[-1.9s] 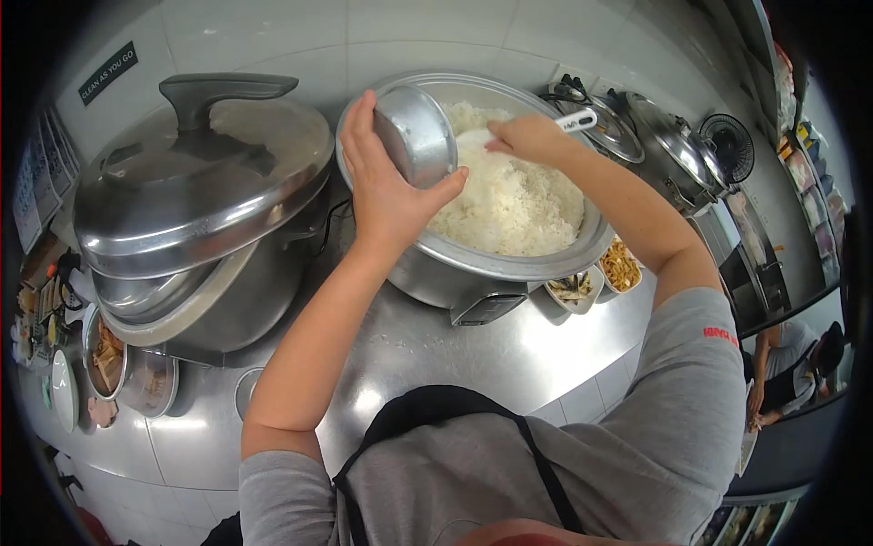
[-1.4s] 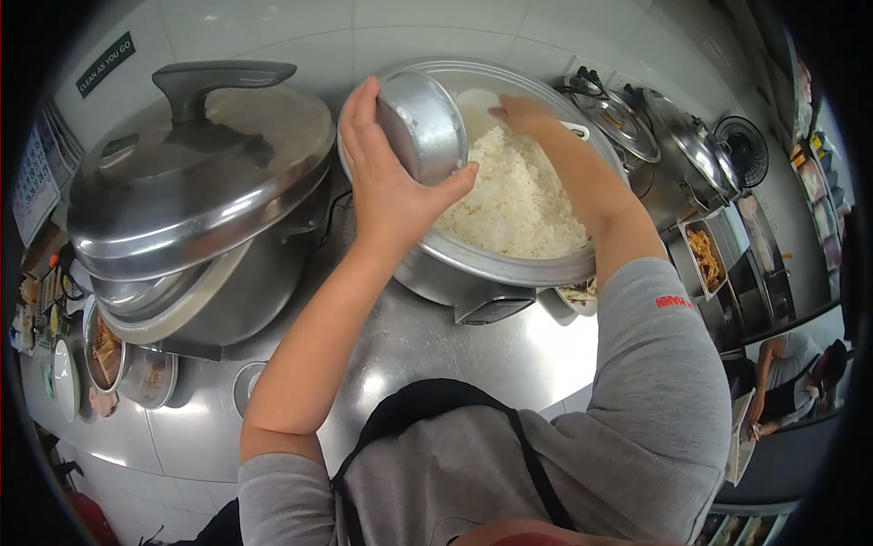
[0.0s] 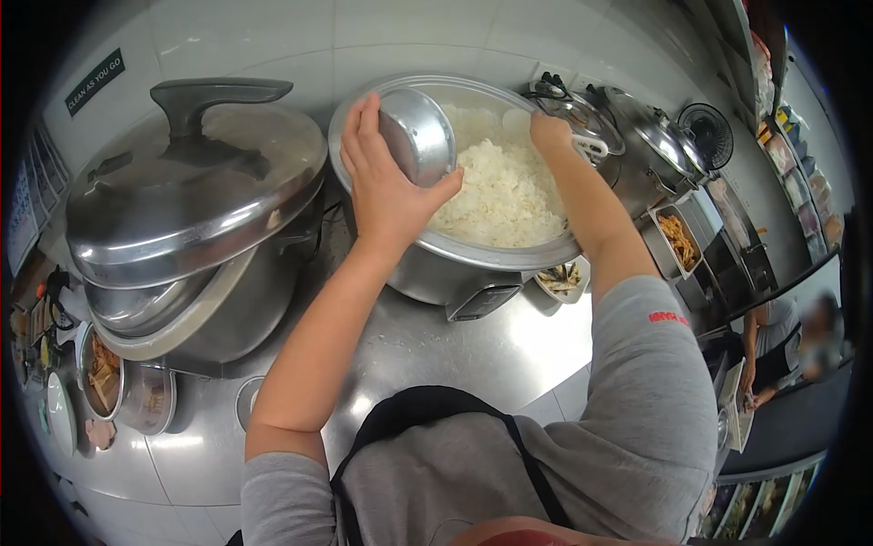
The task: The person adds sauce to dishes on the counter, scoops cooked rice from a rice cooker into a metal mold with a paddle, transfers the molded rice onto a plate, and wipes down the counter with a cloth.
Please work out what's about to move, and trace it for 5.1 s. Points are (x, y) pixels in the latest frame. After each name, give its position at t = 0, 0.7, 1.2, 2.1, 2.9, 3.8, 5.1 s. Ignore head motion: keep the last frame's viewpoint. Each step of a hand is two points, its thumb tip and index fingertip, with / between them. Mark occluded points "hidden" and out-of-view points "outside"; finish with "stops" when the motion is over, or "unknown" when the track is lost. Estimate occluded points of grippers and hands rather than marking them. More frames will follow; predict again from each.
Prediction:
small metal rice mold bowl: (416, 135) (416, 137) (417, 136) (421, 139) (421, 141) hidden (496, 173)
white plastic rice paddle: (537, 131) (500, 122) (491, 102) (523, 127) (510, 148) (518, 181) (576, 155)
right hand: (531, 123)/(543, 117) (494, 112)/(498, 106) (476, 105)/(483, 97) (509, 136)/(537, 134) (495, 161)/(516, 144) (507, 198)/(521, 178) (571, 160)/(573, 159)

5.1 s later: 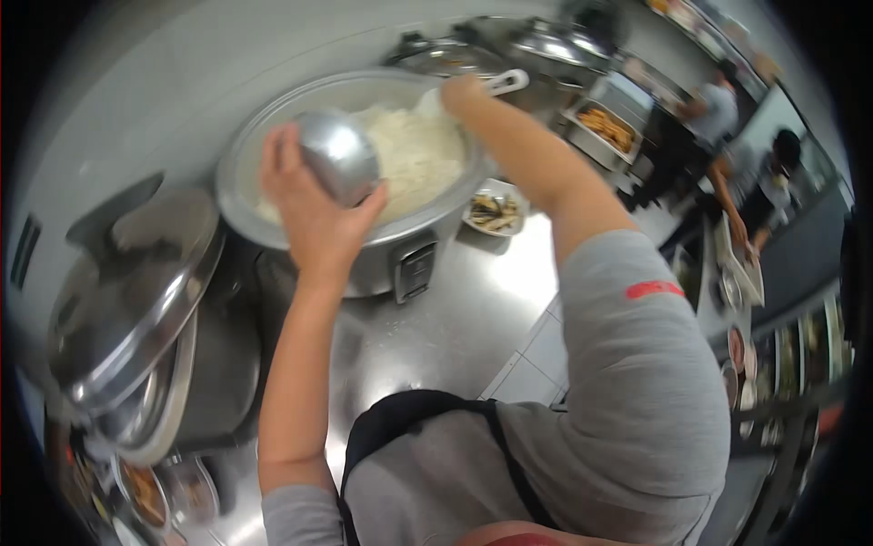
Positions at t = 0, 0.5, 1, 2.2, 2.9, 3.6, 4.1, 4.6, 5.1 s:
small metal rice mold bowl: (337, 156) (322, 163) (313, 168) (271, 163) (280, 153) (271, 154) (269, 154) (267, 158) (263, 163)
white plastic rice paddle: (454, 94) (491, 122) (438, 129) (404, 110) (410, 128) (365, 163) (389, 131) (456, 144) (392, 95)
left hand: (375, 185)/(294, 122) (372, 184)/(270, 139) (363, 189)/(266, 145) (326, 175)/(221, 151) (321, 171)/(237, 138) (315, 168)/(227, 144) (313, 170)/(226, 142) (318, 170)/(222, 144) (313, 174)/(220, 145)
right hand: (450, 101)/(454, 99) (461, 139)/(464, 129) (405, 166)/(413, 148) (395, 123)/(409, 110) (400, 144)/(408, 129) (352, 176)/(360, 154) (381, 144)/(406, 125) (445, 165)/(474, 138) (382, 106)/(397, 89)

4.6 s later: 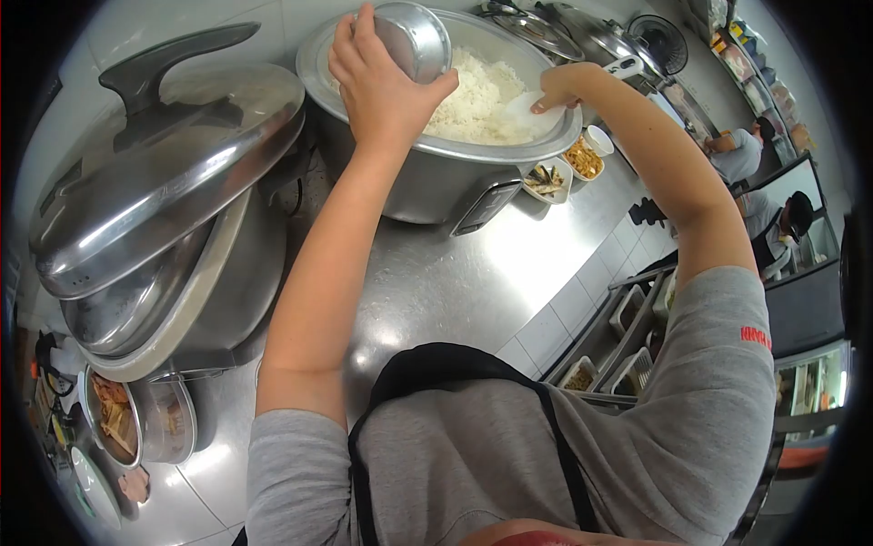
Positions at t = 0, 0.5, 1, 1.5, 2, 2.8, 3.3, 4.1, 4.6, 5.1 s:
white plastic rice paddle: (548, 104) (507, 41) (523, 87) (516, 99) (507, 55) (478, 37) (511, 68) (495, 38) (468, 61) (512, 49)
right hand: (535, 118)/(563, 105) (497, 47)/(511, 38) (511, 91)/(526, 79) (491, 110)/(501, 95) (497, 48)/(509, 41) (472, 41)/(482, 31) (504, 68)/(514, 60) (493, 46)/(501, 36) (456, 55)/(464, 46) (500, 52)/(510, 44)

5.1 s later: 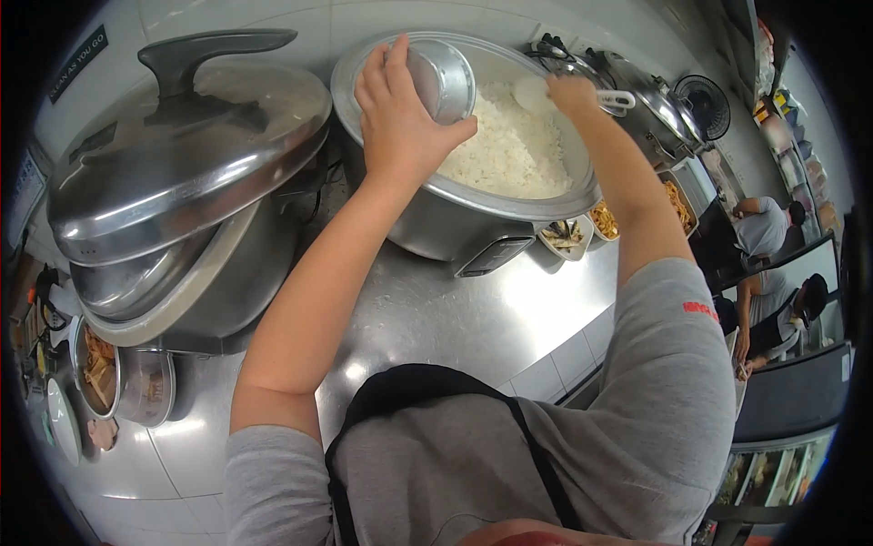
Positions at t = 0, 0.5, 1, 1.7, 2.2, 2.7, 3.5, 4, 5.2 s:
small metal rice mold bowl: (439, 81) (441, 83) (441, 82) (440, 82) (439, 82) (461, 92) (441, 92) (450, 95) (500, 69)
white plastic rice paddle: (552, 96) (556, 135) (548, 146) (549, 98) (531, 157) (530, 106) (517, 157) (536, 101) (547, 89)
right hand: (540, 97)/(552, 89) (546, 141)/(556, 128) (529, 154)/(556, 149) (536, 96)/(548, 93) (525, 166)/(520, 164) (530, 101)/(523, 108) (515, 163)/(488, 145) (546, 106)/(520, 95) (545, 91)/(534, 62)

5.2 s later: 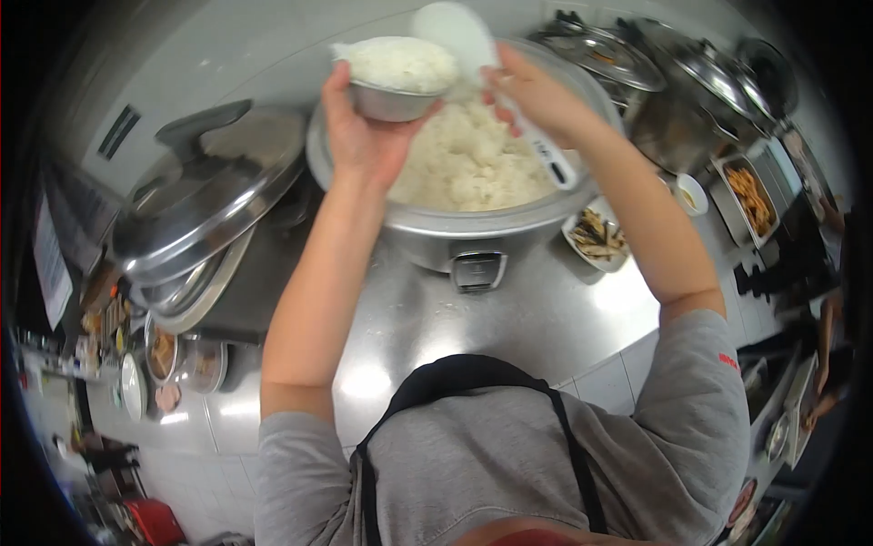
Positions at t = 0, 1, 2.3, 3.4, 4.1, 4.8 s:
small metal rice mold bowl: (396, 82) (371, 121) (387, 101) (431, 105) (427, 79) (400, 82)
white plastic rice paddle: (487, 78) (515, 172) (450, 104) (484, 62) (511, 41) (537, 60)
left hand: (341, 62)/(385, 51) (327, 111)/(360, 87) (329, 79)/(390, 75) (364, 67)/(424, 57) (367, 58)/(411, 42) (318, 83)/(411, 44)
right hand: (477, 82)/(469, 51) (511, 175)/(496, 157) (457, 108)/(423, 65) (528, 84)/(494, 55) (521, 55)/(497, 27) (547, 77)/(525, 45)

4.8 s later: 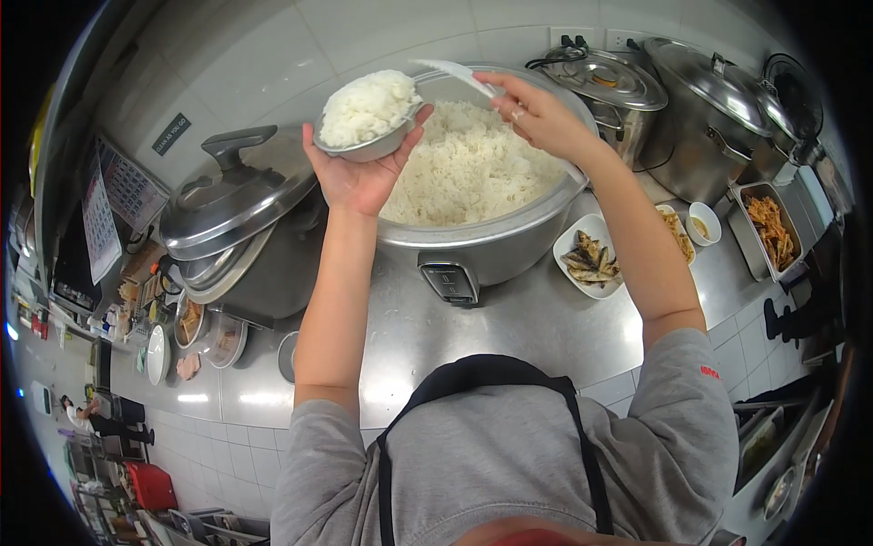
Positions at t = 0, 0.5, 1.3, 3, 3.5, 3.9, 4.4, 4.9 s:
small metal rice mold bowl: (368, 120) (359, 127) (371, 158) hidden (374, 353) (372, 353) (373, 354) (375, 362)
white plastic rice paddle: (487, 90) (451, 84) (432, 98) hidden (458, 64) (459, 78) (410, 329) (390, 354)
large steel rice cooker lid with black handle: (241, 188) (241, 188) (241, 188) hidden (441, 148) (440, 146) (434, 184) (434, 184)
left hand: (305, 124)/(378, 88) (300, 132)/(362, 91) (292, 165)/(360, 120) unknown
right hand: (495, 104)/(478, 77) (484, 110)/(464, 72) (447, 121)/(422, 100) unknown

